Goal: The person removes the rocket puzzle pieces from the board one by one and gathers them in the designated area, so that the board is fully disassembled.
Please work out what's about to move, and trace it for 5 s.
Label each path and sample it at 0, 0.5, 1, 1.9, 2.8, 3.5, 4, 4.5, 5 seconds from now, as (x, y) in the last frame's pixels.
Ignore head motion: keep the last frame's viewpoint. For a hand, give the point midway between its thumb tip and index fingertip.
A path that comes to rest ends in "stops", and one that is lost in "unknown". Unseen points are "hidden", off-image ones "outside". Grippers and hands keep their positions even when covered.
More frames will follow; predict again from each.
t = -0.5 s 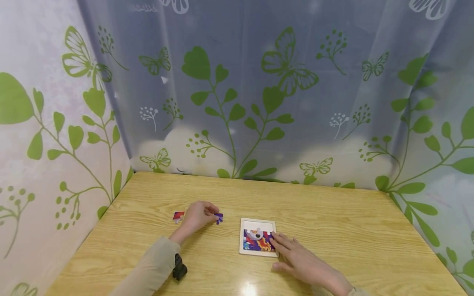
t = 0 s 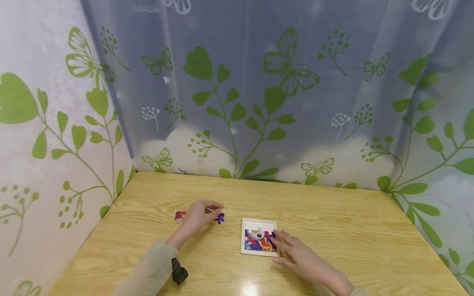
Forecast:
white and purple edge puzzle piece: (250, 234) (250, 234) (250, 234) (250, 233) (251, 232) (249, 223) (238, 220) (225, 222) (210, 224)
left hand: (223, 206) (237, 214) (249, 220) (254, 223) (248, 224) (245, 215) (236, 211) (223, 213) (209, 214)
right hand: (270, 242) (259, 247) (254, 250) stops

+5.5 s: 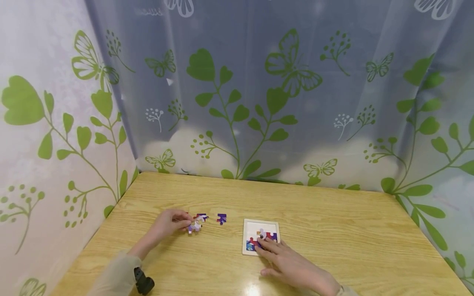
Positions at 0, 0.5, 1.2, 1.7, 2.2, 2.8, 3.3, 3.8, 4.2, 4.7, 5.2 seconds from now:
white and purple edge puzzle piece: (194, 227) (176, 233) stops
left hand: (195, 218) (180, 223) (183, 225) (182, 210) (200, 200) (231, 203) (251, 212) (260, 219) (262, 218) (263, 222) (262, 225)

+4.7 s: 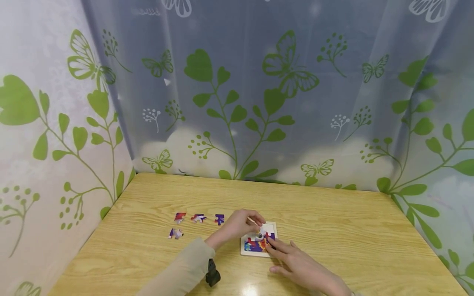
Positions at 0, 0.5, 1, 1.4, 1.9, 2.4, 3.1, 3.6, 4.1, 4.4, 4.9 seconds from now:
rocket window center puzzle piece: (259, 235) (260, 234) (256, 230) (248, 229) (229, 228) (211, 228) (197, 232) stops
left hand: (261, 223) (260, 225) (256, 218) (247, 217) (229, 217) (212, 217) (201, 223) (202, 226) (201, 222) (204, 210) (218, 205)

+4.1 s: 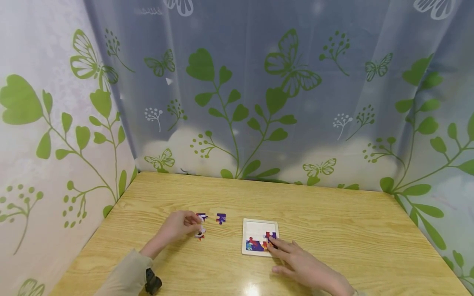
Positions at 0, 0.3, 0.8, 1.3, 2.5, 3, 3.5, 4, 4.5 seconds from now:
left hand: (203, 221) (205, 210) (219, 204) (245, 207) (268, 234) (268, 233) (268, 227) stops

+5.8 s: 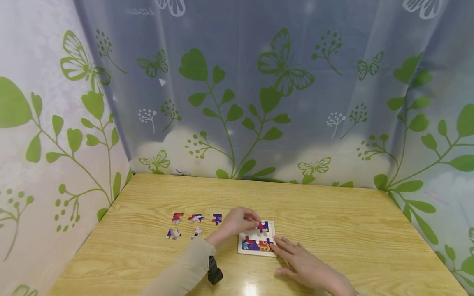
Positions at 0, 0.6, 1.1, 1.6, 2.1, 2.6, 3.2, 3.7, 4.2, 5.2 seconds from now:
red and purple edge puzzle piece: (262, 226) (244, 223) (225, 220) (216, 231) (216, 232) hidden hidden hidden hidden hidden
left hand: (258, 220) (242, 216) (223, 214) (216, 223) (215, 227) (235, 226) (247, 230) (248, 231) (249, 230) (245, 235)
right hand: (271, 251) (271, 251) (271, 249) (271, 247) (264, 246) (255, 254) stops

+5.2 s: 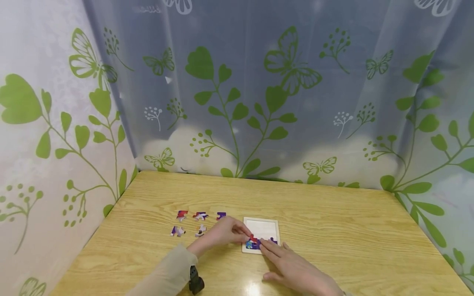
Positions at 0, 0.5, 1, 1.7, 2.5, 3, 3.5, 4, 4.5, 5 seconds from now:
blue and red corner puzzle piece: (251, 243) (248, 236) (237, 233) (213, 230) (185, 236) (169, 249) stops
left hand: (249, 233) (247, 227) (236, 223) (213, 221) (187, 227) (175, 237) (173, 241) (185, 222) (211, 215) (239, 216)

